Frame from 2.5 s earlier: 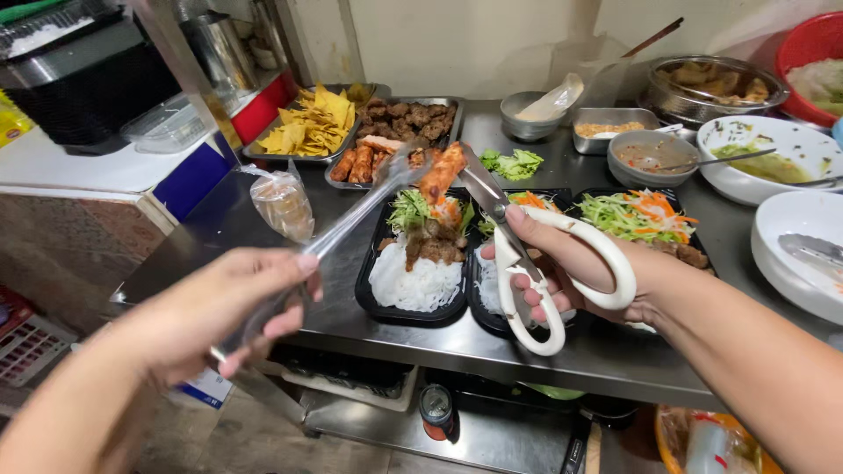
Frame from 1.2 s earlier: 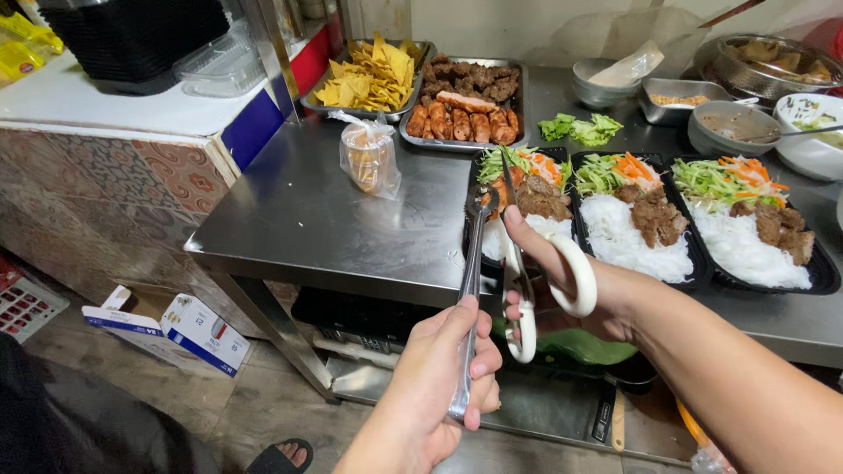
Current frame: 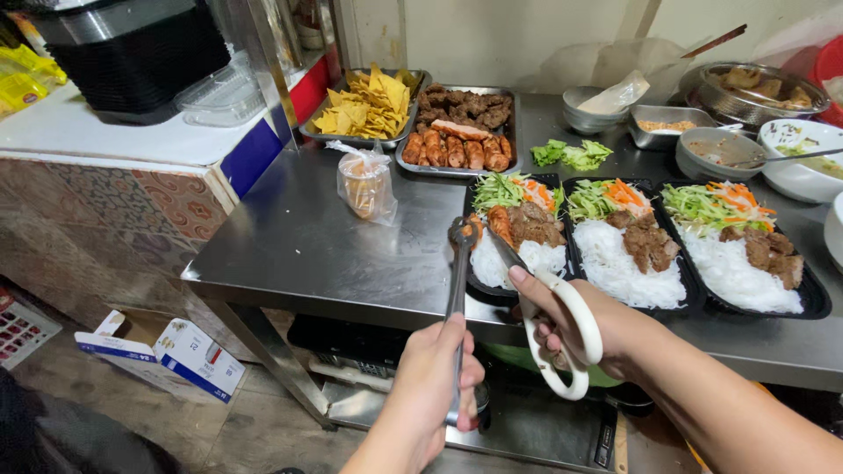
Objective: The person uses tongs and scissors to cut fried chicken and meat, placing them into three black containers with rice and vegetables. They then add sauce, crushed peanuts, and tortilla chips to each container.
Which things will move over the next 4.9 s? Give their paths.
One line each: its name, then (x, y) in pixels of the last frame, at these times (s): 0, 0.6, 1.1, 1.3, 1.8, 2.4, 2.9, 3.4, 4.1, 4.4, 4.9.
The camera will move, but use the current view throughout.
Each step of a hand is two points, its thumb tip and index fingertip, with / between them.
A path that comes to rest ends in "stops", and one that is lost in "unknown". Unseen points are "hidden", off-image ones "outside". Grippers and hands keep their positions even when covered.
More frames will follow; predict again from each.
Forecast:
metal tongs: (457, 309) (484, 335) (504, 353) (506, 356) (488, 349) (473, 351) (459, 289) (457, 284) (367, 165) (392, 167) (433, 132)
white-handled kitchen scissors: (537, 300) (582, 245) (560, 246) (563, 253) (645, 292) (658, 309) (631, 304) (605, 298) (656, 236) (639, 249) (641, 247)
orange grilled meat roll piece: (474, 229) (484, 253) (492, 268) (493, 270) (486, 264) (480, 257) (462, 246) stops
halved orange grilled meat roll: (461, 129) (461, 129) (461, 129) (461, 129) (461, 129) (461, 129) (461, 129) (461, 129) (461, 129) (461, 129) (482, 69)
left hand: (455, 316)/(469, 348) (487, 350)/(502, 384) (510, 361)/(527, 399) (512, 364)/(529, 404) (493, 335)/(505, 373) (465, 339)/(491, 381) (459, 284)/(471, 321) (465, 292)/(462, 333) (366, 143)/(374, 179) (395, 159)/(399, 177) (417, 174)/(404, 172)
right hand: (517, 270)/(519, 323) (531, 193)/(572, 271) (518, 200)/(540, 272) (525, 209)/(529, 276) (615, 234)/(605, 325) (639, 238)/(603, 328) (609, 248)/(579, 330) (587, 251)/(559, 335) (657, 188)/(607, 265) (641, 206)/(589, 276) (667, 194)/(578, 272)

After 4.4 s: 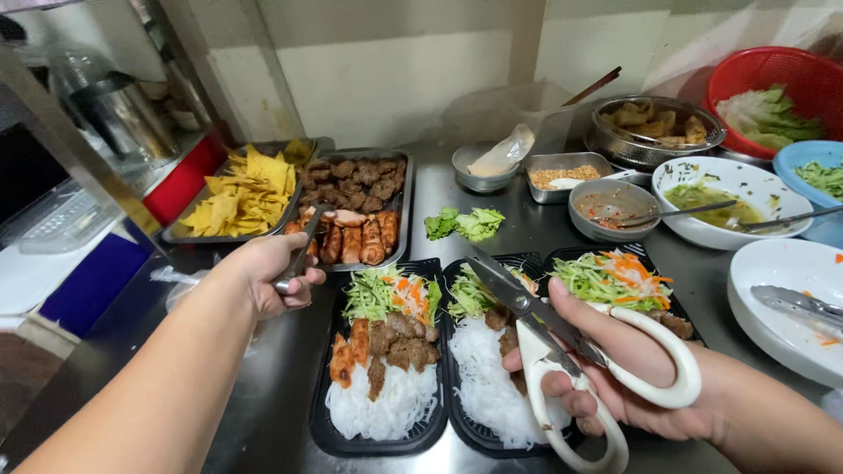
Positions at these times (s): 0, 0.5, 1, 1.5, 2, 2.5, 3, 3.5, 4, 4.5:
metal tongs: (302, 248) (321, 221) (399, 328) (368, 363) (429, 456) (439, 462) (445, 470) outside outside (432, 459)
white-handled kitchen scissors: (560, 336) (555, 344) (645, 374) (616, 393) (562, 415) (547, 436) (548, 452) (546, 456) (561, 452) (582, 439)
halved orange grilled meat roll: (340, 216) (357, 151) (514, 299) (523, 299) (483, 318) (474, 331) (475, 339) (476, 344) (472, 350) (466, 340)
left hand: (305, 238)/(311, 258) (306, 272)/(294, 269) (309, 363)/(333, 329) (311, 421)/(307, 379) outside outside outside outside outside outside
right hand: (555, 284)/(512, 370) (573, 279)/(493, 377) (709, 323)/(590, 409) (614, 356)/(574, 409) (525, 382)/(557, 456) (521, 404)/(531, 462) (528, 425)/outside (524, 428)/outside (518, 424)/outside (552, 435)/outside

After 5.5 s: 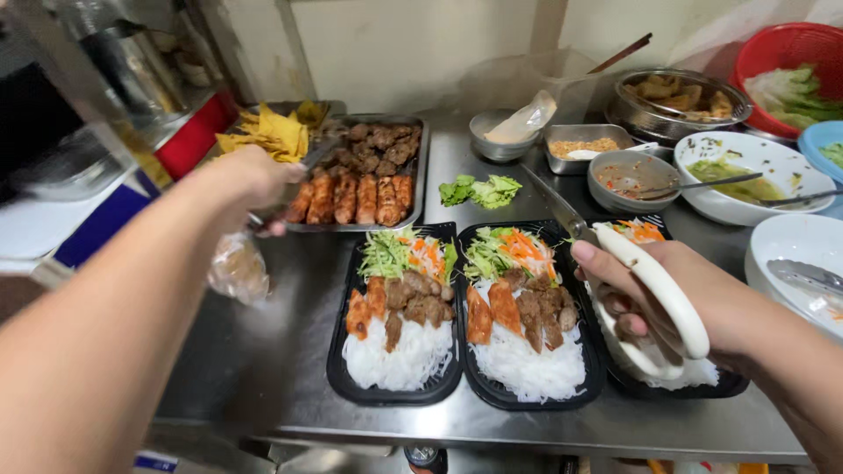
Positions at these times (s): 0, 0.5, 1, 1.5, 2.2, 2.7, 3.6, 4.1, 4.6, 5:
metal tongs: (292, 178) (303, 229) (288, 220) (299, 191) (315, 213) (279, 209) (291, 204) stops
white-handled kitchen scissors: (613, 270) (599, 306) (523, 278) (391, 191) (387, 184) (443, 144) (433, 158) (430, 162) (427, 163) (433, 155)
orange grilled meat roll: (345, 198) (344, 197) (329, 167) (312, 95) (327, 113) (321, 84) (323, 84) (324, 88) (325, 86) (341, 81)
left hand: (304, 168)/(290, 200) (312, 225)/(277, 272) (293, 215)/(294, 242) (288, 186)/(310, 206) (303, 208)/(327, 231) (259, 217)/(291, 244) (276, 214)/(298, 240) (266, 216)/(289, 243) (265, 219)/(288, 247) (266, 225)/(290, 256)
right hand: (584, 253)/(609, 297) (570, 296)/(600, 336) (512, 243)/(498, 302) (431, 105)/(324, 230) (412, 97)/(345, 221) (454, 52)/(395, 193) (508, 40)/(378, 187) (455, 64)/(381, 208) (438, 70)/(376, 211) (464, 52)/(381, 209)

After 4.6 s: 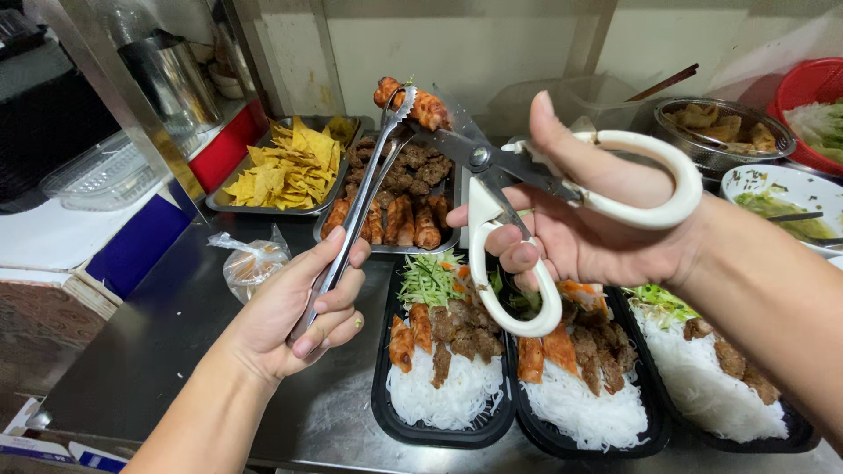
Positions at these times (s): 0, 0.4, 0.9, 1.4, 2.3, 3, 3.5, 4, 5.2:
metal tongs: (353, 221) (358, 218) (357, 220) (366, 234) (380, 245) (387, 244) (375, 241) (376, 245) (376, 249)
white-handled kitchen scissors: (520, 184) (529, 177) (524, 178) (505, 189) (484, 198) (488, 185) (480, 190) (470, 188) (458, 187)
orange grilled meat roll: (412, 104) (427, 100) (422, 96) (428, 114) (432, 135) (434, 117) (426, 121) (431, 128) (418, 131)
left hand: (333, 232)/(356, 261) (333, 239)/(357, 271) (334, 242)/(356, 277) (342, 250)/(364, 283) (364, 266)/(387, 294) (372, 263)/(395, 295) (358, 257)/(389, 286) (362, 260)/(384, 291) (367, 257)/(392, 286)
right hand: (541, 94)/(461, 230) (574, 78)/(466, 228) (545, 74)/(451, 224) (508, 101)/(444, 229) (491, 119)/(429, 227) (508, 91)/(424, 213) (486, 112)/(426, 221) (497, 104)/(413, 221) (462, 116)/(414, 216)

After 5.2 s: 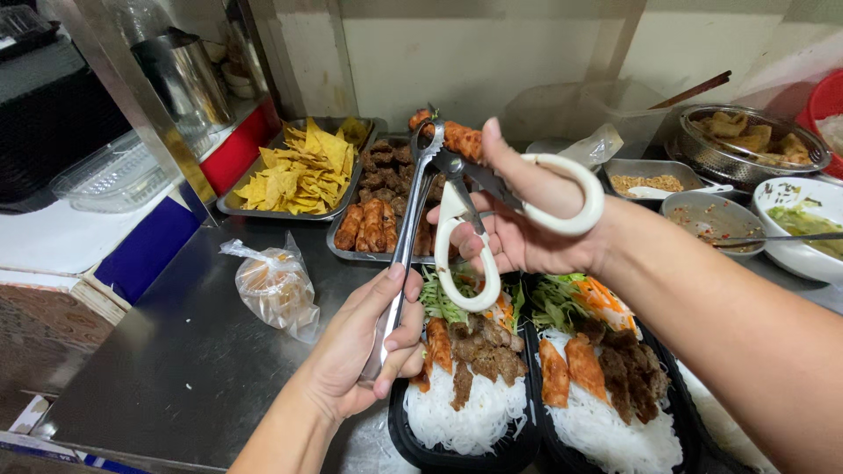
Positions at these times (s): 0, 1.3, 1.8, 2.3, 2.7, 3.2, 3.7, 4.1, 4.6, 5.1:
metal tongs: (400, 257) (376, 254) (567, 314) (609, 418) outside outside outside outside outside outside
white-handled kitchen scissors: (487, 195) (515, 257) (742, 364) outside outside outside outside outside outside outside
orange grilled meat roll: (448, 136) (396, 194) (645, 264) (818, 366) (773, 375) (726, 370) (714, 379) (694, 373) (693, 371) (691, 364)
left hand: (390, 265)/(416, 295) (381, 254)/(382, 287) (535, 356)/(515, 348) (580, 428)/outside outside outside outside outside outside outside
right hand: (495, 121)/(440, 224) (518, 196)/(462, 275) (716, 328)/(707, 387) outside outside (802, 450)/outside outside outside (818, 465)/outside (810, 458)/outside

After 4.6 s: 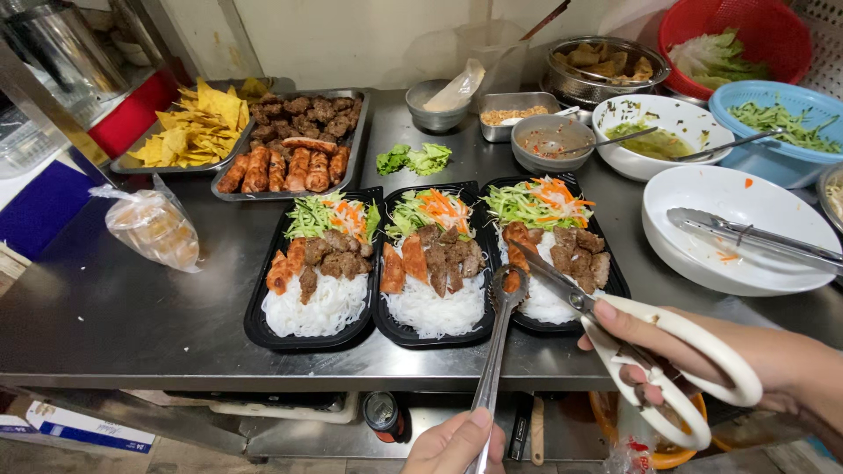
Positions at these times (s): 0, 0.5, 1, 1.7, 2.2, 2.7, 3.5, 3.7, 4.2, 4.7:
metal tongs: (491, 373) (492, 365) (505, 366) (501, 357) (501, 347) (464, 353) (467, 329) (494, 332) (306, 164) (321, 145)
white-handled kitchen scissors: (619, 332) (619, 322) (657, 319) (655, 281) (663, 289) (672, 340) (714, 318) (685, 323) (680, 247) (610, 268)
left hand: (481, 410)/(493, 450) (486, 399)/(500, 439) (513, 392)/(494, 410) (497, 377)/(502, 429) (498, 375)/(501, 422) (466, 381)/(455, 421) (471, 366)/(442, 368) (493, 363)/(462, 365) (304, 172)/(303, 203) (334, 132)/(331, 131)
right hand: (593, 309)/(600, 353) (590, 306)/(595, 348) (632, 323)/(682, 367) (597, 304)/(682, 315) (627, 298)/(710, 342) (639, 356)/(691, 377) (669, 334)/(718, 346) (655, 339)/(709, 351) (662, 260)/(707, 303) (577, 271)/(623, 313)

